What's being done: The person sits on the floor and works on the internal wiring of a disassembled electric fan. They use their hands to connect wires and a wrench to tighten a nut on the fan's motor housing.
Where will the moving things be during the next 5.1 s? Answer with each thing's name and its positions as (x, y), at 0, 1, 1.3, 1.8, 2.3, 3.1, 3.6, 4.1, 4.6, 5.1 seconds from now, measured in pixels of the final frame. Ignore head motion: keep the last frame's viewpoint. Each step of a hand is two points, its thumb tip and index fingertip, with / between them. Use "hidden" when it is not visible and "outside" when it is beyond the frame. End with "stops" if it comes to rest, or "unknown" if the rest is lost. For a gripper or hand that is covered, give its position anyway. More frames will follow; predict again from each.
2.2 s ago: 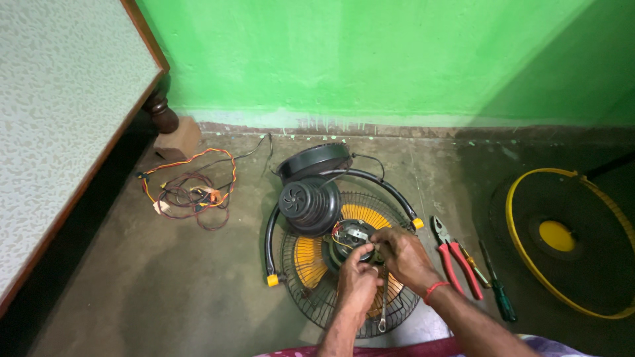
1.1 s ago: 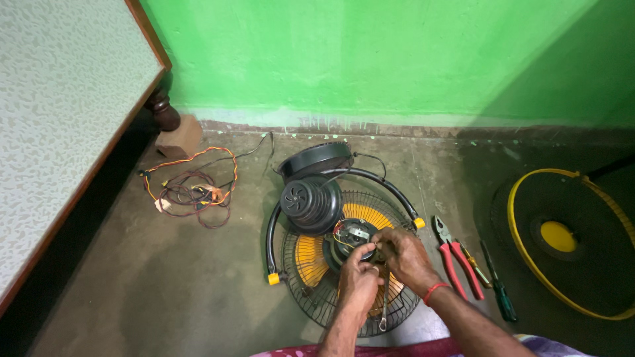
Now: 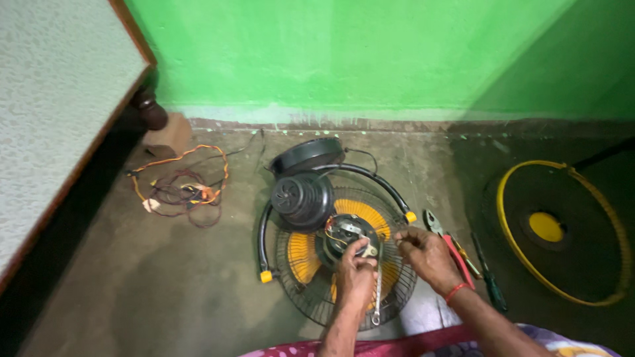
left hand: (369, 265)/(367, 241) (426, 289)/(427, 270) (414, 281)/(419, 266) (357, 260)/(357, 251) (340, 265)/(333, 246) (334, 264)/(333, 243) (337, 259)/(335, 243) (342, 256)/(343, 249) stops
right hand: (401, 242)/(394, 237) (426, 282)/(433, 281) (433, 264)/(434, 263) (408, 254)/(406, 248) (354, 249)/(351, 243) (341, 257)/(342, 245) (350, 250)/(349, 242) (364, 265)/(359, 249) (363, 275)/(357, 249) (367, 292)/(351, 257)

